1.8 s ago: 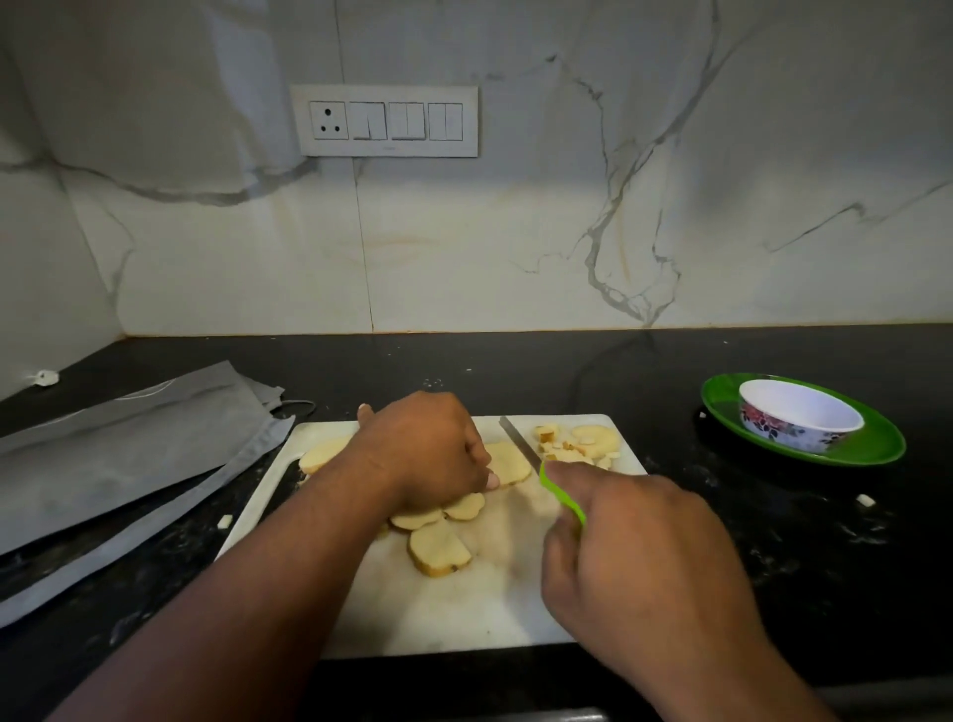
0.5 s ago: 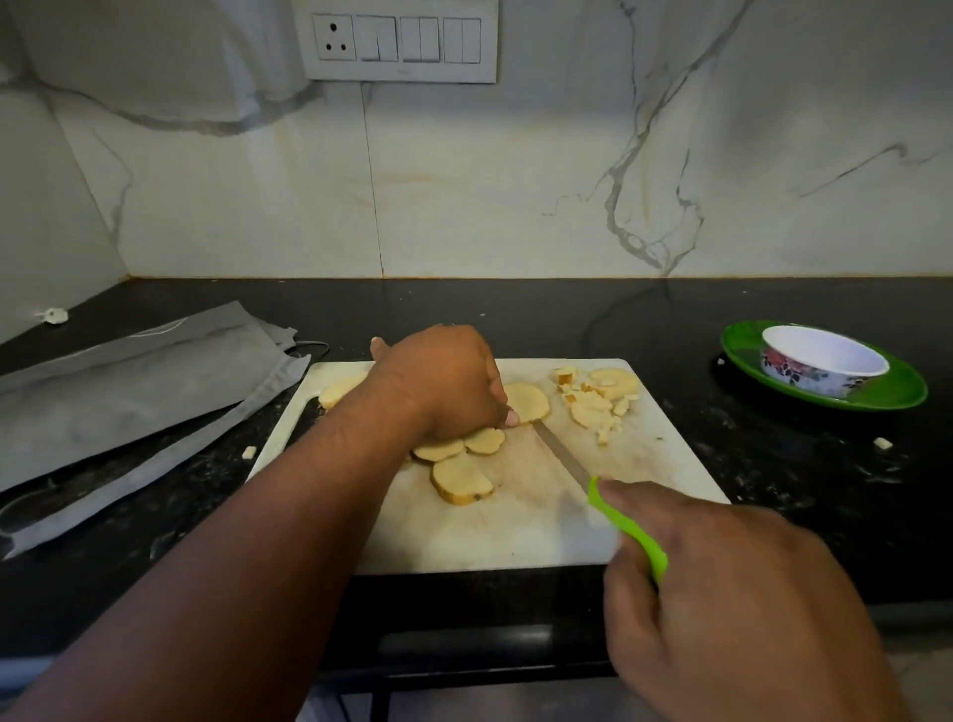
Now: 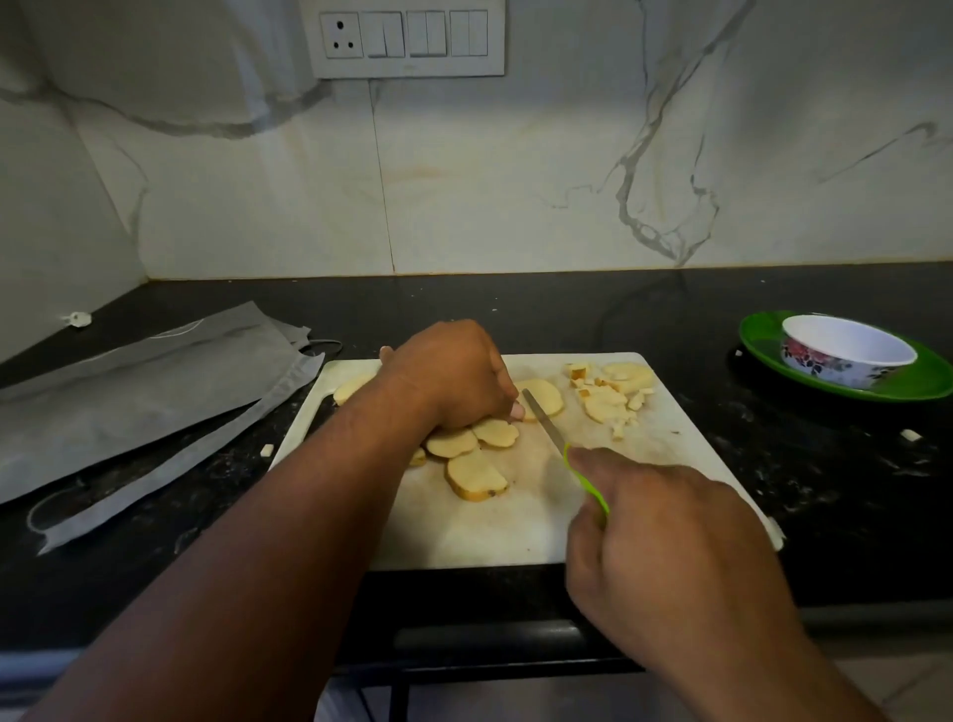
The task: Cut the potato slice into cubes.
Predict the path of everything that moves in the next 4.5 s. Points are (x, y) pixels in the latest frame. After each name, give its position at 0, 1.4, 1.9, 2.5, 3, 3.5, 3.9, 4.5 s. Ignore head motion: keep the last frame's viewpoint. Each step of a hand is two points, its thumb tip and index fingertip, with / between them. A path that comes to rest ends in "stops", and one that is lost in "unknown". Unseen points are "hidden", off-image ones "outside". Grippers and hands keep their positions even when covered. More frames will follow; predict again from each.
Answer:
green-handled knife: (570, 456) (569, 473) (538, 417) (576, 445) (549, 455) (637, 393) (645, 398) (645, 399)
left hand: (523, 407)/(510, 400) (521, 409)/(508, 400) (507, 408)/(504, 404) (508, 411)/(504, 405) (508, 409)/(500, 401) (579, 403)/(523, 365) (580, 403)/(564, 369) (575, 436)/(545, 380)
right hand: (572, 503)/(555, 449) (575, 534)/(547, 468) (531, 432)/(524, 384) (581, 502)/(558, 432) (554, 491)/(534, 430) (644, 432)/(633, 382) (658, 436)/(643, 389) (662, 433)/(647, 389)

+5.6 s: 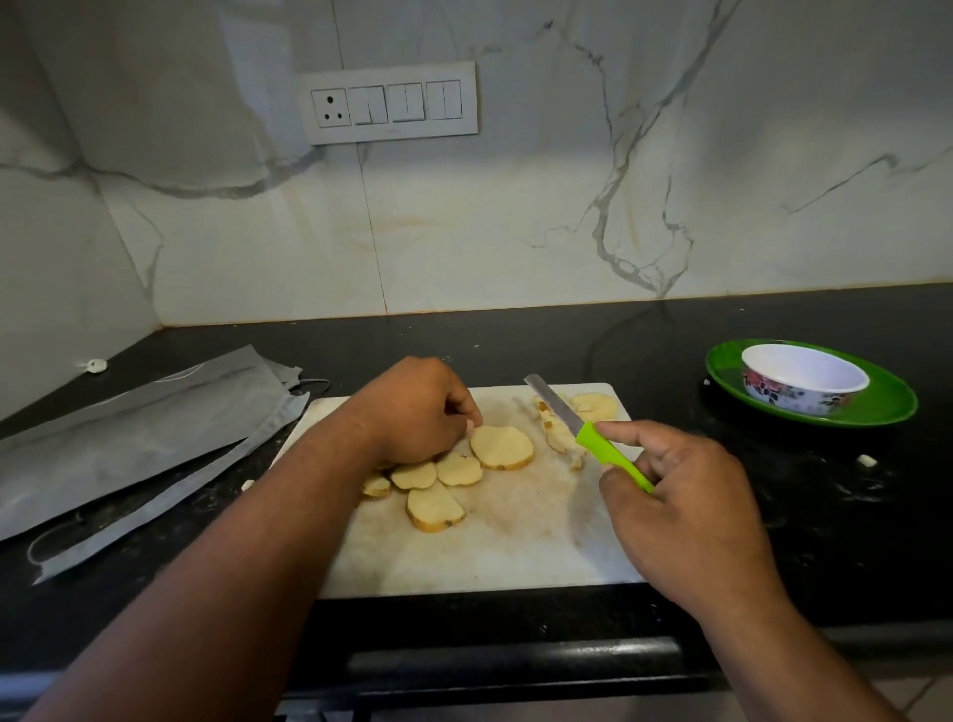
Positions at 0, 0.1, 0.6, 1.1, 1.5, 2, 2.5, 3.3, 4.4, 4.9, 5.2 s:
green-handled knife: (587, 433) (586, 433) (565, 461) (565, 462) (556, 454) (541, 468) (545, 462) (529, 450) (542, 524) (497, 452) (519, 522)
left hand: (469, 418)/(485, 424) (465, 413)/(489, 418) (461, 423)/(492, 395) (495, 432)/(503, 392) (516, 462)/(500, 423) (517, 453)/(500, 425) (512, 458)/(491, 434) (500, 460)/(491, 437) (500, 455)/(484, 448) (488, 458)/(478, 451) (489, 454)/(474, 444)
right hand: (602, 465)/(584, 422) (601, 466)/(584, 421) (573, 493)/(560, 451) (570, 496)/(557, 454) (559, 473)/(543, 412) (542, 490)/(526, 438) (544, 498)/(531, 413) (525, 486)/(520, 421) (531, 547)/(527, 453) (497, 482)/(497, 457) (518, 572)/(512, 504)

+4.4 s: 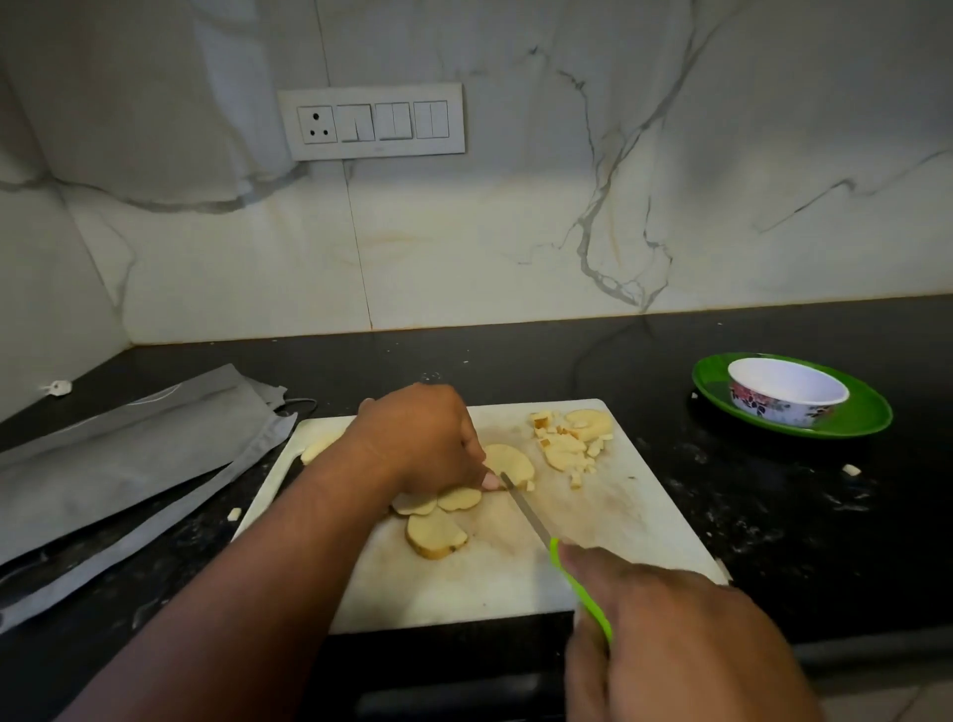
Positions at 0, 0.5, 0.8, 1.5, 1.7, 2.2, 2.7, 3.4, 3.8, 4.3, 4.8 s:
green-handled knife: (555, 548) (501, 473) (529, 546) (495, 493) (500, 499) (538, 586) (543, 597) (580, 579) (566, 551) (496, 519) (556, 506)
round potato slice: (506, 466) (506, 466) (506, 466) (506, 466) (506, 466) (506, 466) (506, 466) (506, 466) (506, 466) (506, 466) (549, 456)
left hand: (499, 474)/(482, 467) (487, 478)/(477, 471) (488, 473)/(472, 463) (476, 466)/(466, 461) (473, 463)/(466, 460) (475, 465)/(466, 462) (525, 522)/(546, 437) (516, 521)/(556, 483) (520, 499)/(543, 443) (466, 418)/(491, 405) (466, 426)/(494, 413)
right hand: (545, 572)/(536, 474) (504, 505)/(501, 478) (531, 599)/(520, 527) (495, 529)/(493, 483) (501, 537)/(498, 490) (533, 640)/(517, 546) (549, 664)/(527, 561) (602, 627)/(580, 592) (585, 599)/(562, 559) (503, 552)/(486, 487) (559, 539)/(547, 482)

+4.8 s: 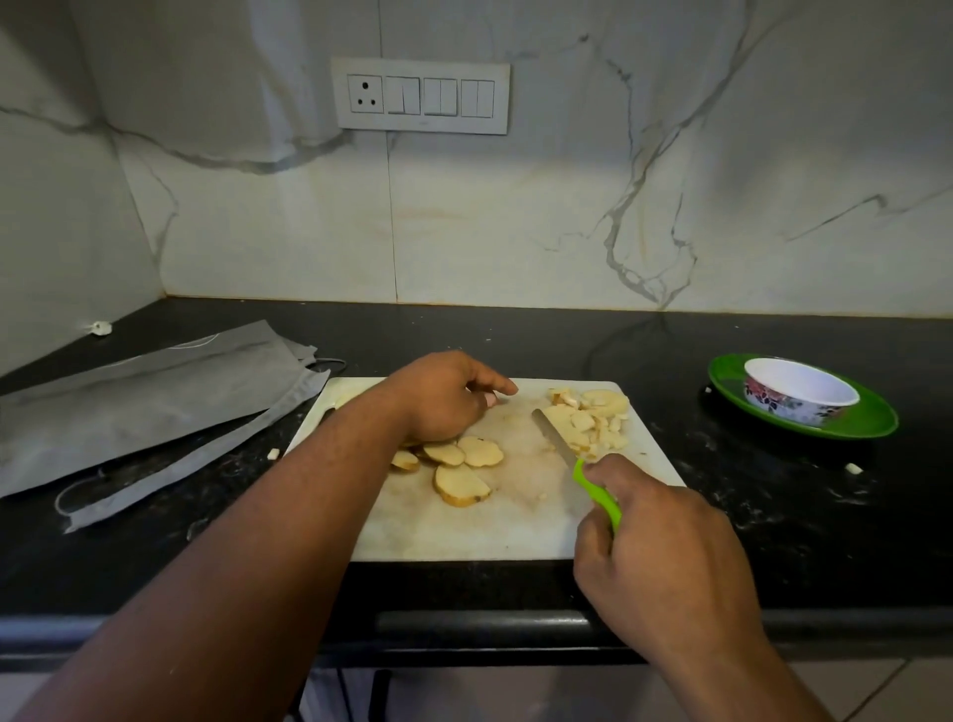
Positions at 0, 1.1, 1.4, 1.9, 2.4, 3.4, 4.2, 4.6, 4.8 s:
green-handled knife: (579, 467) (636, 488) (578, 407) (561, 422) (563, 422) (579, 417) (581, 459) (586, 455) (565, 433)
oval potato slice: hidden hidden hidden (360, 402) (388, 396) (518, 384) (497, 404) (506, 411) (515, 413)
left hand: (493, 395)/(519, 385) (479, 440)/(487, 426) (450, 360)/(469, 359) (395, 361)/(362, 377) (389, 409)/(395, 367) (533, 362)/(554, 341) (503, 415)/(501, 377) (501, 427)/(504, 388) (504, 425)/(506, 389)
right hand: (580, 496)/(572, 446) (671, 545)/(639, 494) (606, 442)/(584, 408) (591, 447)/(574, 422) (589, 442)/(575, 420) (602, 435)/(590, 410) (583, 498)/(565, 431) (585, 473)/(577, 402) (569, 443)/(559, 405)

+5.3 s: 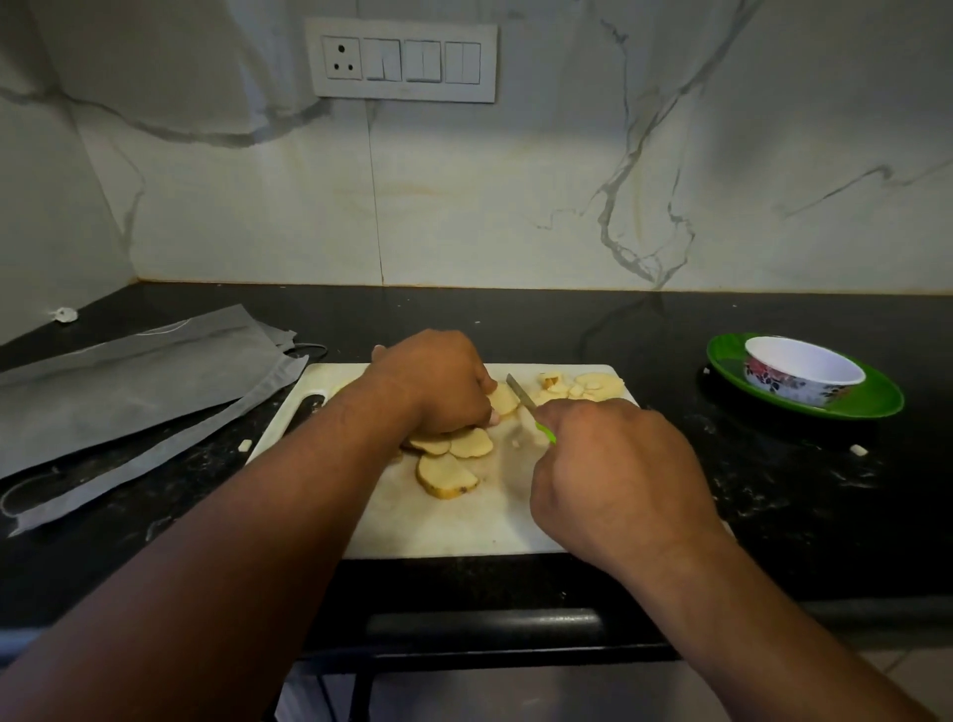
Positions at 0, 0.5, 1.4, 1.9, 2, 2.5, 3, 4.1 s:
green-handled knife: (539, 418) (569, 453) (555, 426) (554, 460) (564, 465) (531, 430) (521, 399) (537, 469)
left hand: (496, 410)/(488, 381) (498, 413)/(489, 384) (503, 408)/(485, 388) (504, 408)/(488, 394) (503, 407)/(488, 395) (500, 411)/(487, 399) (484, 407)/(476, 405) (489, 408)/(469, 404)
right hand: (540, 435)/(527, 396) (561, 467)/(546, 407) (551, 439)/(542, 384) (549, 484)/(538, 421) (556, 485)/(548, 413) (528, 456)/(516, 407) (518, 417)/(511, 371) (528, 490)/(521, 410)

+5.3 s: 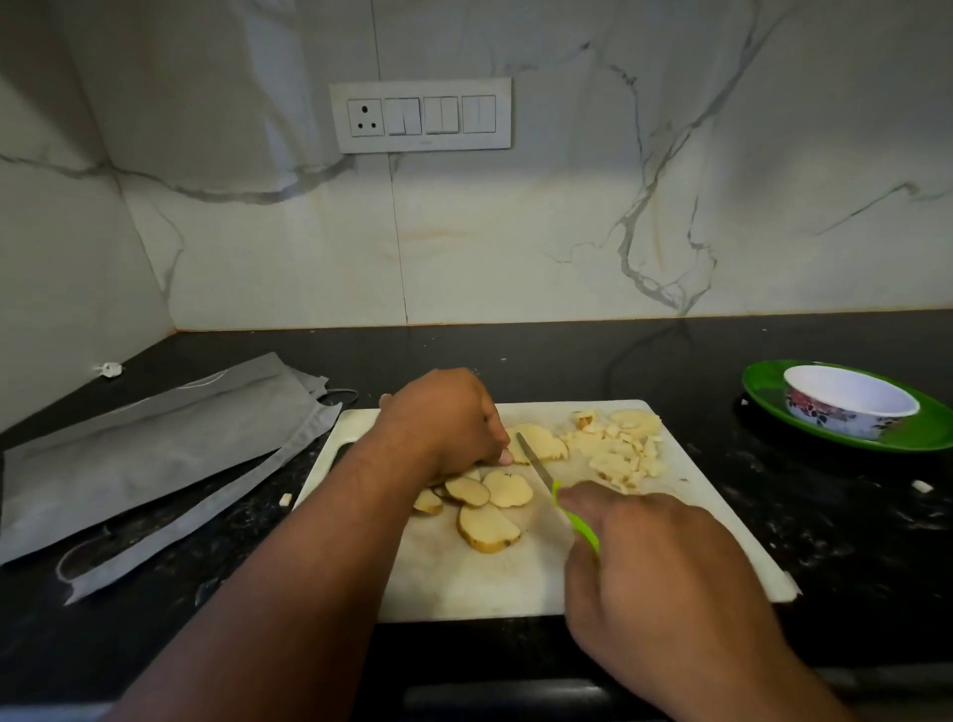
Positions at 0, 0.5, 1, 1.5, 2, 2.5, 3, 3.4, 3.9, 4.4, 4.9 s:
green-handled knife: (557, 491) (543, 454) (582, 484) (583, 527) (536, 462) (629, 457) (650, 449) (645, 454) (625, 477) (608, 487) (607, 479)
oval potato slice: (538, 444) (538, 444) (538, 444) (538, 444) (538, 444) (545, 436) (562, 436) (539, 448) (531, 443) stops
left hand: (511, 453)/(501, 446) (516, 447)/(510, 441) (519, 451)/(508, 441) (515, 450)/(508, 443) (509, 449)/(507, 440) (551, 438)/(522, 405) (582, 442)/(559, 410) (540, 462)/(570, 442) (537, 462)/(490, 447) (530, 465)/(522, 424) (490, 437)/(503, 427)
right hand: (561, 521)/(544, 463) (542, 471)/(530, 421) (586, 514)/(564, 439) (584, 553)/(562, 469) (536, 479)/(524, 434) (645, 492)/(628, 448) (661, 492)/(646, 450) (657, 494)/(642, 452) (631, 514)/(615, 464) (614, 528)/(591, 471) (613, 502)/(593, 434)

